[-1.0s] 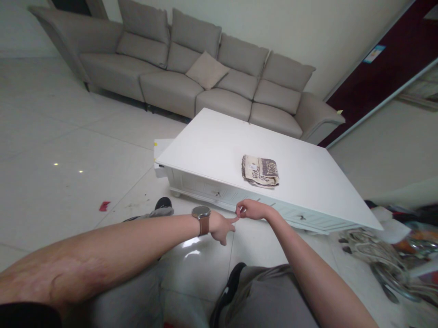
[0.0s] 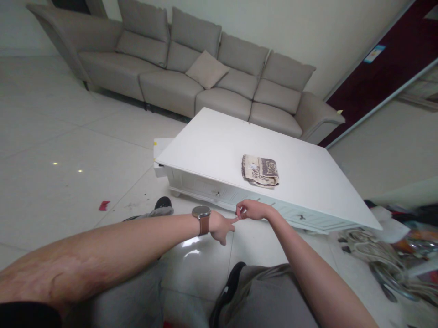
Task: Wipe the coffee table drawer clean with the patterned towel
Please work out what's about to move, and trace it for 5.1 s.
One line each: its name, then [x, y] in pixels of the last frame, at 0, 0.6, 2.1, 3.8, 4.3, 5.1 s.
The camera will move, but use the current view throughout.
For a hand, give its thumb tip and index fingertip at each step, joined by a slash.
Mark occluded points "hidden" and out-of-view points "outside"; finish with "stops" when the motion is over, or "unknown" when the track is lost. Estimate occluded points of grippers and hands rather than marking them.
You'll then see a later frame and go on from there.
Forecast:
left hand: [224, 253]/[238, 236] [225, 252]/[238, 234] [219, 245]/[232, 230] [212, 231]/[224, 210] [214, 220]/[220, 196] [216, 212]/[215, 208]
right hand: [241, 218]/[238, 219] [240, 218]/[238, 217] [237, 218]/[236, 216] [217, 216]/[214, 210] [215, 220]/[212, 212] [234, 208]/[230, 204]

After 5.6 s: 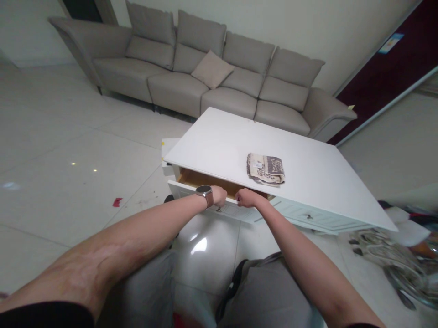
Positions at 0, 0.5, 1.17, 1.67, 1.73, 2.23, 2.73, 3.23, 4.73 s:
left hand: [222, 205]/[220, 201] [222, 207]/[221, 203] [223, 207]/[222, 205] [223, 213]/[221, 211] [222, 212]/[221, 210] [212, 207]/[212, 206] [214, 210]/[214, 209] [213, 214]/[213, 211] [212, 214]/[212, 213]
right hand: [240, 205]/[237, 204] [237, 210]/[236, 206] [235, 215]/[236, 212] [235, 215]/[236, 212] [235, 215]/[237, 212] [236, 216]/[237, 210] [235, 221]/[237, 215] [234, 222]/[236, 217] [234, 224]/[238, 220]

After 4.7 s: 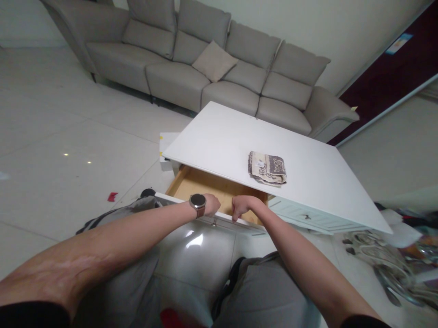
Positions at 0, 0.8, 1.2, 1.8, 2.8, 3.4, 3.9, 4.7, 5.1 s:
white wooden drawer: [215, 197] [214, 199] [214, 201] [213, 202] [211, 211] stops
right hand: [234, 224]/[237, 219] [233, 226]/[236, 222] [233, 229]/[236, 224] [232, 234]/[236, 228] [227, 252]/[234, 244] [228, 223]/[227, 218] [251, 188]/[260, 169] stops

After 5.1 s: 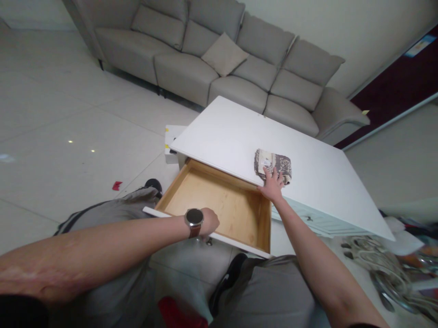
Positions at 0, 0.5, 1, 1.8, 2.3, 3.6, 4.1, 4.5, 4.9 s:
brown and beige patterned towel: [273, 167] [273, 167] [273, 167] [273, 167] [273, 167] [272, 166] [268, 171] [267, 176] [258, 191]
left hand: [199, 240]/[206, 233] [199, 240]/[206, 233] [199, 241]/[206, 233] [199, 240]/[207, 232] [199, 239]/[207, 233] [199, 239]/[207, 233] [200, 239]/[206, 235] [202, 240]/[207, 233] [223, 204]/[221, 183]
right hand: [258, 187]/[264, 168] [258, 187]/[264, 168] [258, 187]/[264, 168] [258, 187]/[264, 168] [258, 187]/[264, 168] [259, 186]/[263, 170] [260, 185]/[263, 177] [264, 185]/[263, 182] [274, 189]/[271, 188]

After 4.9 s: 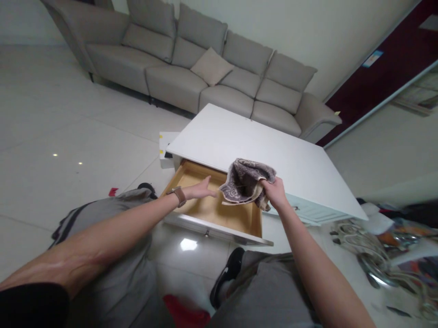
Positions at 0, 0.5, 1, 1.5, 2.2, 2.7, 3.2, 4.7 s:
brown and beige patterned towel: [247, 182] [242, 195] [227, 191] [224, 188] [238, 179] [232, 182] [230, 190] [243, 195]
left hand: [217, 196]/[215, 179] [230, 202]/[233, 194] [226, 189]/[230, 189] [223, 186]/[227, 180] [219, 182]/[220, 182] [228, 186]/[229, 178] [227, 181]/[228, 180] [190, 230]/[192, 222]
right hand: [260, 179]/[258, 179] [251, 190]/[248, 187] [231, 190]/[230, 183] [228, 184]/[231, 179] [248, 177]/[250, 170] [228, 186]/[236, 176] [239, 181]/[239, 175] [244, 207]/[241, 196]

